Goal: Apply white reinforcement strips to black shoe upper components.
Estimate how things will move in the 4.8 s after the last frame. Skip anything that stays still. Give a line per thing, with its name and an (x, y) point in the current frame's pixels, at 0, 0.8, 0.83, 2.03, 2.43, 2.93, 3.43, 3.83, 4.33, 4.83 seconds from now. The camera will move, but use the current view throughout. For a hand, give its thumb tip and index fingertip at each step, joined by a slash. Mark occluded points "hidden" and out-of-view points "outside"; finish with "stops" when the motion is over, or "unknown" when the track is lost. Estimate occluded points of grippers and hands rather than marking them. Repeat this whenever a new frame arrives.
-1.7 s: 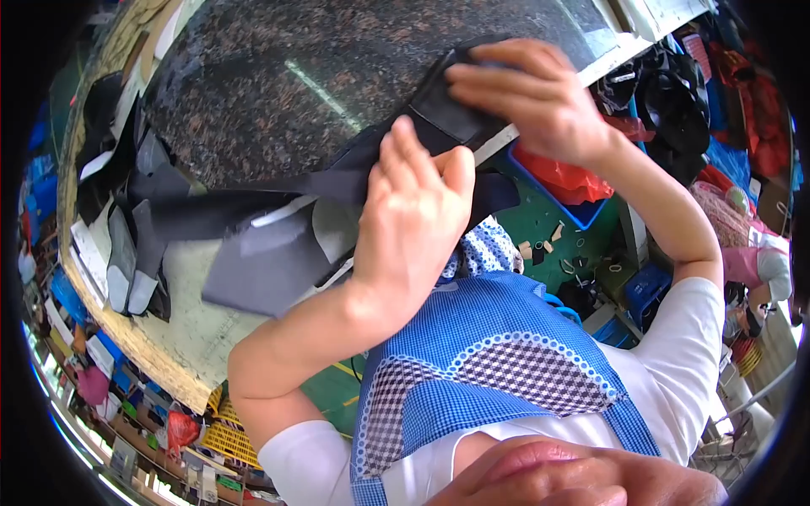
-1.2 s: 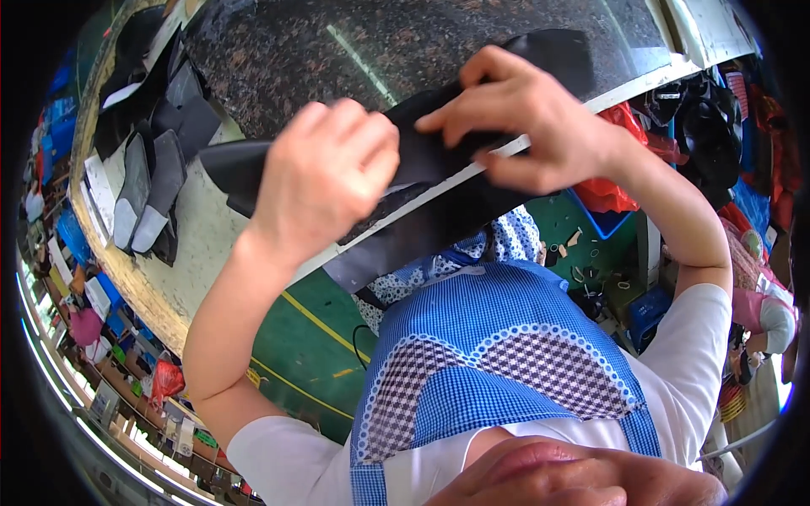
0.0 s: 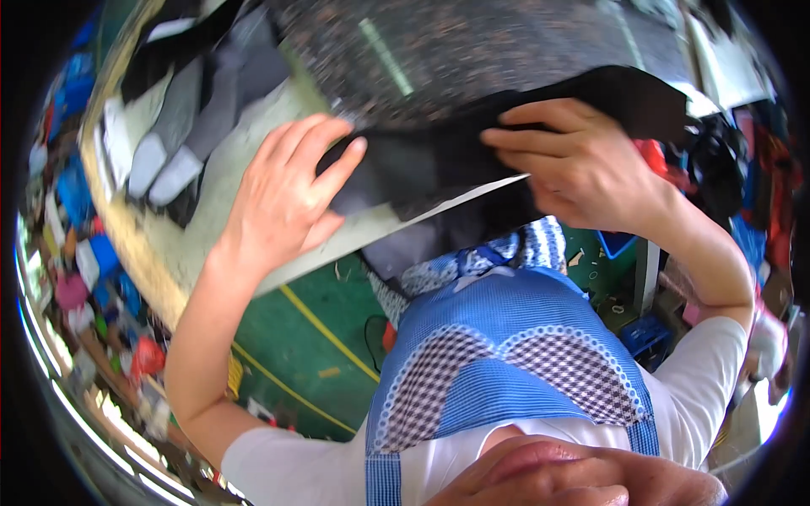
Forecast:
black shoe upper: (468, 145) (490, 177) (480, 176) (460, 225) (460, 225) (472, 156) (480, 163) (472, 161) (464, 177) (491, 214)
black shoe upper: hidden hidden hidden hidden (572, 90) (632, 192) stops
stack of black and grey shoe uppers: hidden hidden hidden hidden hidden hidden (606, 421) (594, 399) (640, 319) (664, 54)
left hand: (325, 203)/(363, 149) (423, 236)/(450, 220) (430, 241)/(456, 225) unknown
right hand: (538, 177)/(514, 150) (465, 216)/(461, 203) (470, 222)/(467, 206) unknown

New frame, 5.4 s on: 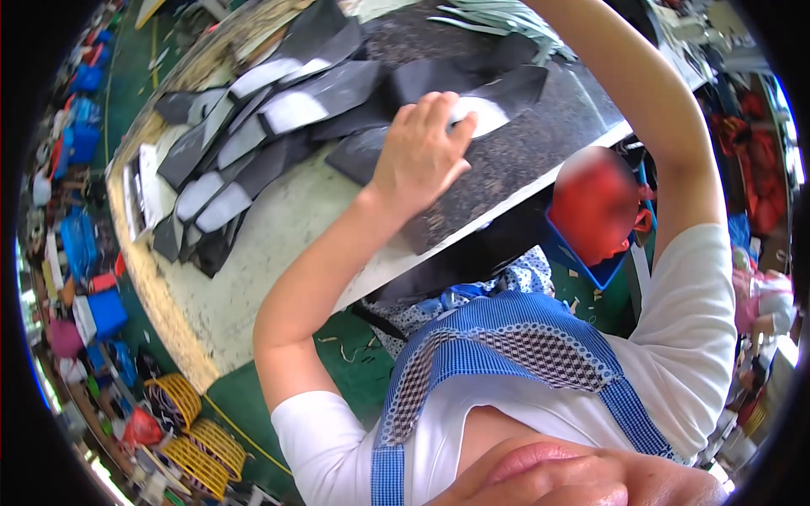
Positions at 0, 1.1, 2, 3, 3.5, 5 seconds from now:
black shoe upper: (456, 108) (485, 173) stops
small bunch of white strips: hidden hidden (501, 12) (424, 49) outside hidden
left hand: (460, 157)/(473, 122) (503, 27)/outside (486, 93)/(495, 62) (424, 43)/(417, 43) outside (414, 233)/(427, 215)
right hand: outside (547, 31)/(547, 31) outside/(546, 10) (488, 60)/(489, 40) (500, 36)/(504, 21) (618, 109)/(593, 117)

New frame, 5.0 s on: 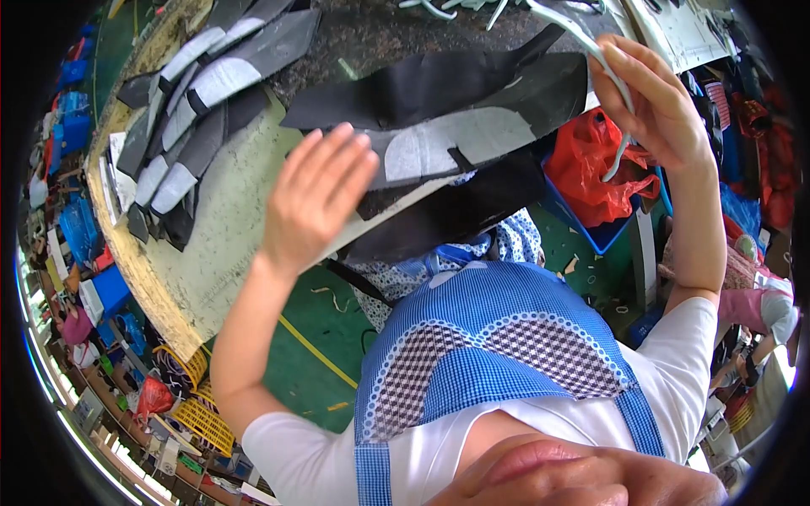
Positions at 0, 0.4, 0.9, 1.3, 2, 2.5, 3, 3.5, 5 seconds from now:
black shoe upper: (437, 120) (444, 137) (442, 137) (444, 138) (430, 135) (427, 134) (436, 130) (436, 149) (432, 153)
white reinforcement strip: (607, 73) (430, 176) (424, 161) (454, 141) (441, 132) (435, 133) (376, 139) hidden hidden
left hand: (365, 193)/(378, 172) (423, 239)/(415, 189) (407, 222)/(417, 186) (420, 205)/(429, 159) (468, 180)/(474, 140) (504, 172)/(508, 108) (536, 130)/(519, 71) (504, 145)/(497, 143) (339, 152)/(361, 134)
right hand: (623, 46)/(588, 53) (455, 163)/(460, 163) (431, 155)/(454, 150) (486, 121)/(501, 113) (539, 100)/(544, 94) (535, 96)/(546, 87) (537, 127)/(533, 90) (570, 67)/(555, 81) (447, 161)/(416, 129)

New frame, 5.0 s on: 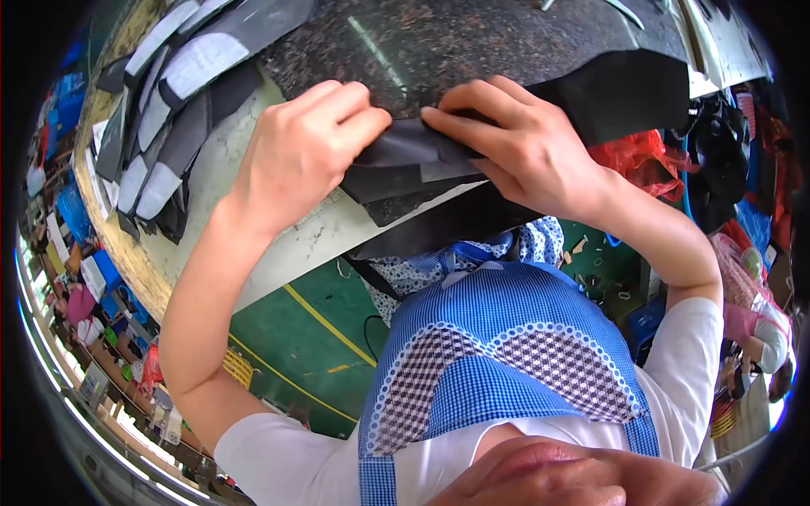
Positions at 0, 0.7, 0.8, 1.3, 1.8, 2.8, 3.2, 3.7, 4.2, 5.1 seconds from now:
black shoe upper: (456, 142) (453, 140) (457, 147) (420, 239) (468, 226) stops
black shoe upper: hidden hidden hidden (131, 63) (146, 60) outside (528, 160) (528, 160) (528, 160) (438, 111)
white reinforcement strip: hidden hidden hidden hidden hidden hidden hidden hidden outside (403, 205)
left hand: (344, 139)/(372, 118) (365, 193)/(354, 130) (375, 196)/(347, 140) unknown
right hand: (474, 156)/(440, 117) (531, 163)/(516, 145) (516, 170)/(518, 163) (485, 237)/(464, 214) (207, 104)/(137, 74) outside outside unknown

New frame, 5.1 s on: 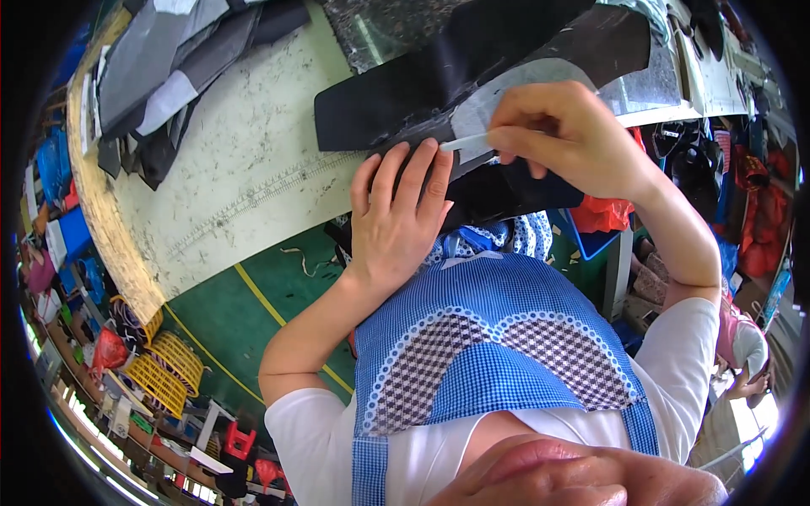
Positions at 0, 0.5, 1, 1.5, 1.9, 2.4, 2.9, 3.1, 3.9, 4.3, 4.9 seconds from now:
black shoe upper: (481, 89) (474, 97) (470, 99) (457, 95) (455, 85) (443, 87) (518, 89) (460, 106) (485, 111) (491, 112) (476, 115)
white reinforcement strip: (471, 142) (429, 129) (465, 101) (471, 84) (476, 75) (455, 78) (375, 55) (375, 55) hidden hidden hidden
left hand: (439, 201)/(445, 151) (431, 202)/(445, 157) (466, 202)/(463, 129) (478, 152)/(477, 110) (500, 144)/(510, 101) (533, 135)/(534, 70) (509, 89)/(509, 88) (528, 124)/(522, 121) (425, 94)/(431, 77) (427, 112)/(459, 96) (372, 113)/(395, 95)
right hand: (497, 138)/(497, 138) (436, 136)/(454, 132) (497, 98)/(518, 87) (540, 71)/(560, 60) (553, 71)/(571, 62) (571, 55)/(582, 41) (575, 85)/(566, 71) (598, 31)/(575, 60) (546, 93)/(532, 83) (537, 129)/(534, 87) (495, 132)/(462, 97)

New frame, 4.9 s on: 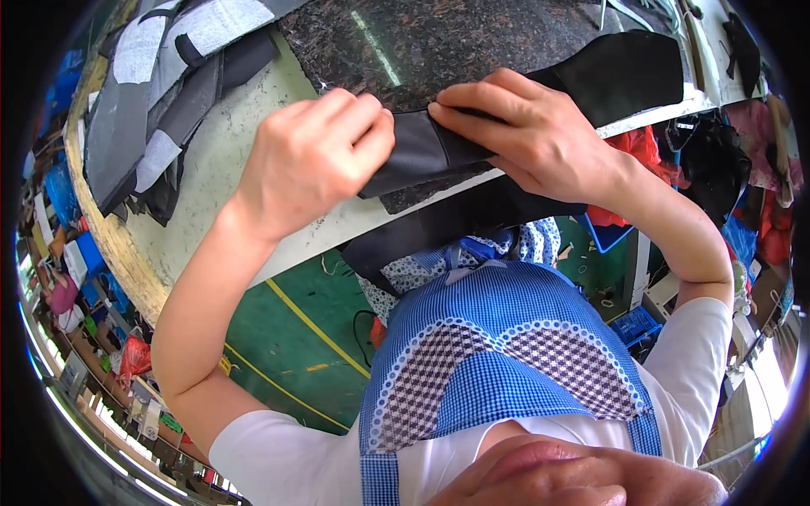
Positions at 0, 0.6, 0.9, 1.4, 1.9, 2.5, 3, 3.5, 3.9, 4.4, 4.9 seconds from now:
black shoe upper: (462, 137) (476, 128) (491, 109) (483, 178) (428, 230) (486, 224) stops
black shoe upper: hidden hidden hidden (122, 120) (131, 92) (436, 79) (442, 99) (442, 99) (489, 93) (487, 94) (471, 107)
white reinforcement strip: hidden hidden hidden hidden hidden hidden hidden hidden (645, 158) (416, 139) (467, 116)
left hand: (356, 141)/(377, 119) (410, 208)/(436, 131) (455, 175)/(500, 121) (414, 65)/(396, 28) (111, 58)/(117, 32) (468, 140)/(472, 126) outside (403, 136)/(409, 75) (431, 215)/(427, 176) (434, 216)/(440, 175) (444, 203)/(440, 133)
right hand: (486, 147)/(446, 116) (545, 162)/(526, 141) (540, 121)/(511, 94) (521, 224)/(513, 221) (486, 228)/(478, 210) (553, 151)/(545, 135) outside unknown

